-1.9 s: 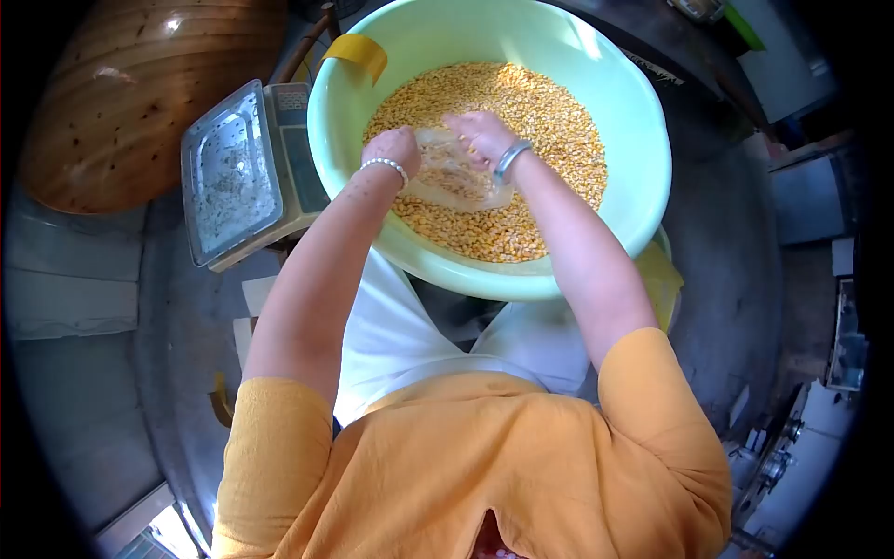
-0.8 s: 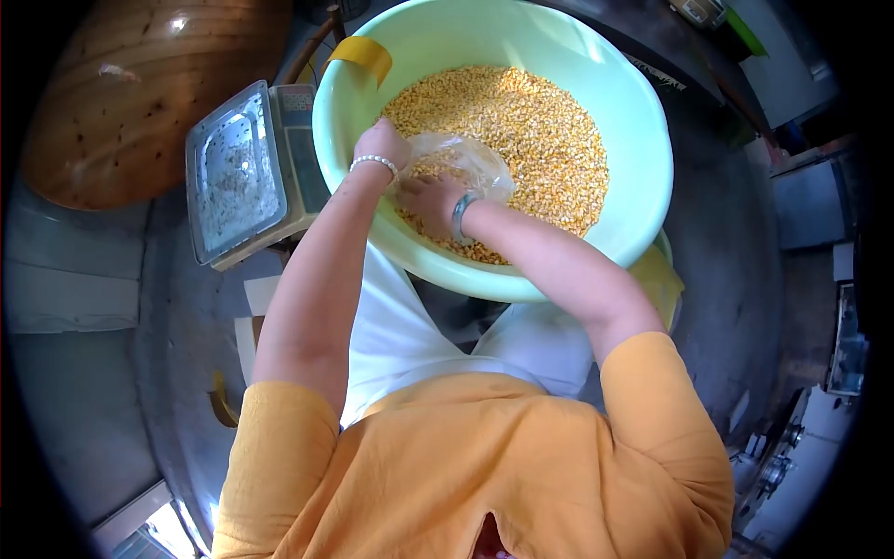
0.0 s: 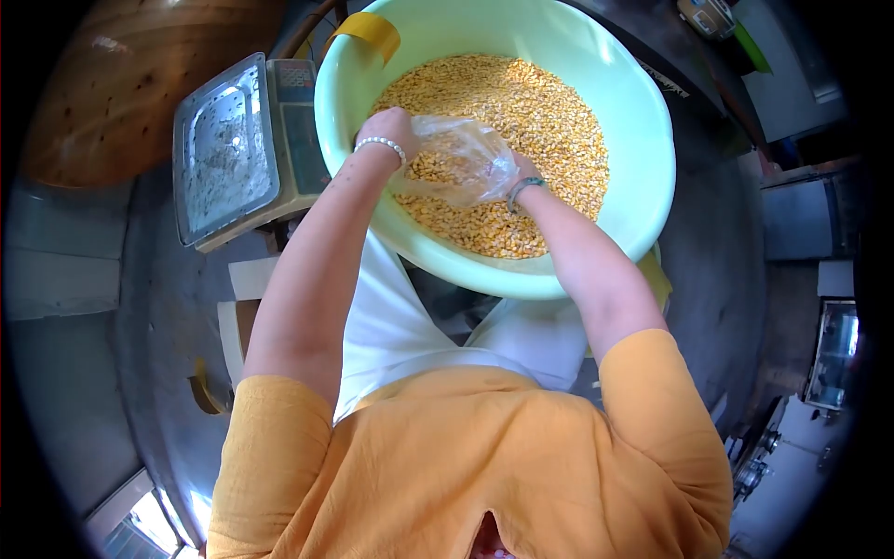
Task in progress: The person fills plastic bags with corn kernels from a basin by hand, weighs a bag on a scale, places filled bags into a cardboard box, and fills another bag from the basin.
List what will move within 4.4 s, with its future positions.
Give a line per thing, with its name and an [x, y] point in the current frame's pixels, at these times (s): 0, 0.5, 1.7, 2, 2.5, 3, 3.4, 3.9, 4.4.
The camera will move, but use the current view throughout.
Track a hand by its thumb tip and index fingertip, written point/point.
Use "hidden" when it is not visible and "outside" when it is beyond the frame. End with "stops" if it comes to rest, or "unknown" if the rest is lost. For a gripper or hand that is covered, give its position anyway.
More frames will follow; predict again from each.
right hand: [484, 163]/[492, 161] [481, 165]/[484, 166] [443, 108]/[446, 126] [446, 129]/[443, 139] [466, 160]/[450, 142] [443, 158]/[427, 155] [500, 153]/[502, 148] [478, 172]/[491, 169] [523, 117]/[516, 128]

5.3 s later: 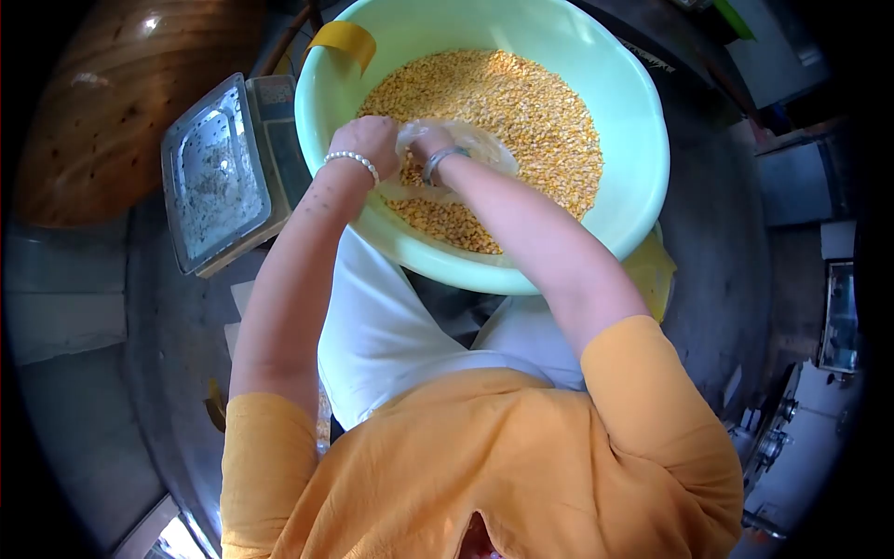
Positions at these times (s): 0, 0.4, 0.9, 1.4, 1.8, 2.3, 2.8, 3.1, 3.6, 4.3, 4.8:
left hand: [384, 149]/[384, 146] [374, 148]/[374, 146] [382, 144]/[378, 146] [402, 144]/[396, 128] [408, 148]/[393, 135] [401, 145]/[390, 136] [396, 137]/[385, 135] stops
right hand: [409, 144]/[408, 149] [414, 163]/[398, 159] [490, 103]/[477, 99] [475, 160]/[478, 160] [479, 163]/[480, 151] [477, 187]/[480, 157] [476, 172]/[485, 172] [493, 102]/[494, 113] [404, 133]/[403, 130] [455, 152]/[437, 149] [478, 183]/[489, 173]

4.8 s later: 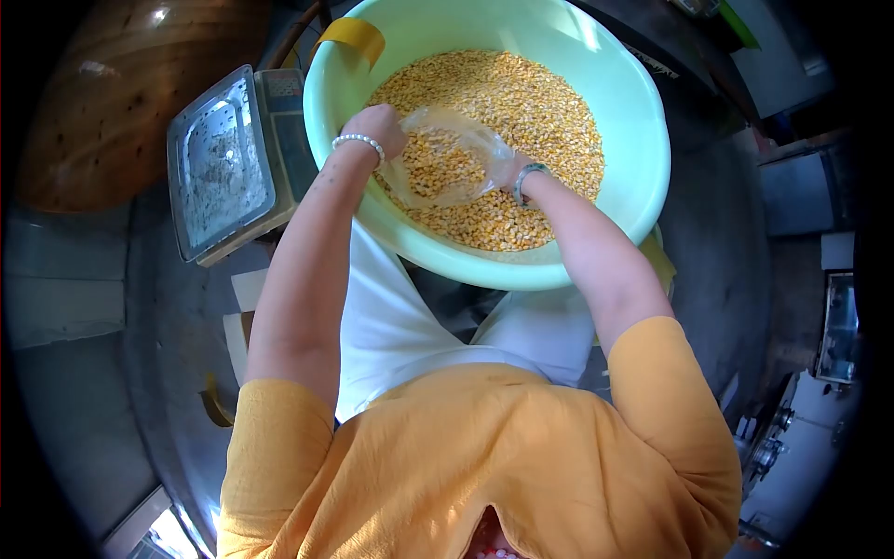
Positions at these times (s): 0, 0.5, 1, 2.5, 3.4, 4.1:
right hand: [480, 181]/[491, 172] [476, 186]/[482, 182] [502, 147]/[507, 158] [499, 106]/[491, 105] [503, 203]/[503, 191] [516, 145]/[522, 149]

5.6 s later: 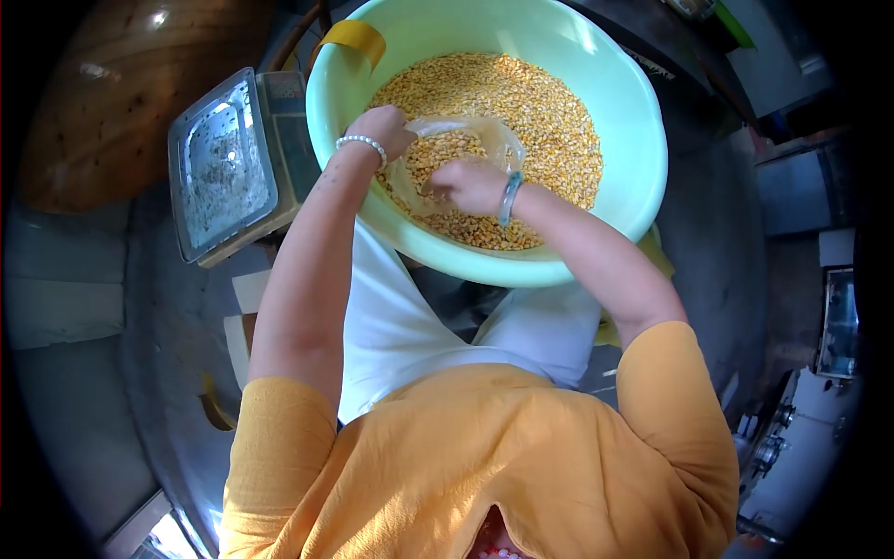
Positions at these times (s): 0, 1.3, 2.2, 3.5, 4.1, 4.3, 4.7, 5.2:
right hand: [451, 186]/[424, 186] [477, 197]/[481, 190] [441, 138]/[453, 151] [487, 182]/[498, 172] [496, 215]/[489, 197] [493, 218]/[488, 196] [478, 214]/[476, 199] [474, 204]/[486, 204]

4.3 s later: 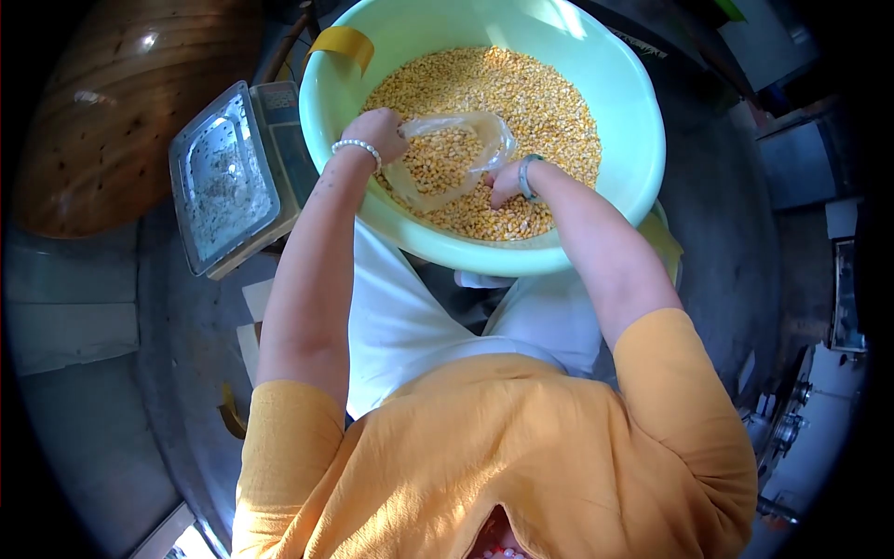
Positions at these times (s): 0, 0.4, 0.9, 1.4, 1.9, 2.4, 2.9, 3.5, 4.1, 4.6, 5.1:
right hand: [493, 209]/[488, 188] [479, 207]/[476, 192] [472, 196]/[484, 196] [403, 149]/[409, 146] [466, 179]/[450, 186] [523, 97]/[512, 93] [499, 192]/[498, 180] [511, 163]/[519, 166] [448, 140]/[458, 150] [455, 125]/[461, 128] [465, 163]/[445, 161]

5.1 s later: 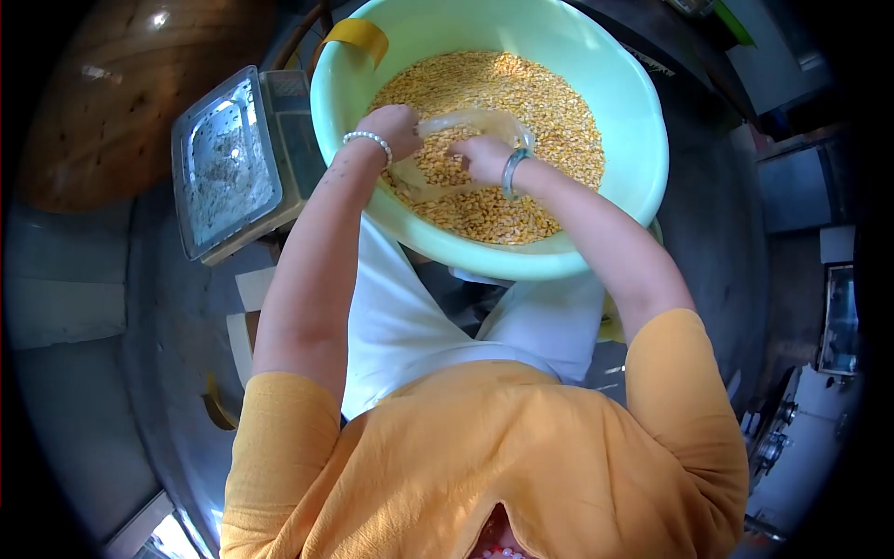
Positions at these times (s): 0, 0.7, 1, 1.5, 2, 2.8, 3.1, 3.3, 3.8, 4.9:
right hand: [473, 165]/[452, 161] [522, 158]/[528, 164] [499, 192]/[499, 182] [504, 204]/[505, 195] [527, 136]/[536, 148] [436, 129]/[440, 133] [447, 147]/[434, 144] [455, 200]/[442, 203] [540, 150]/[544, 152] [503, 175]/[507, 174]

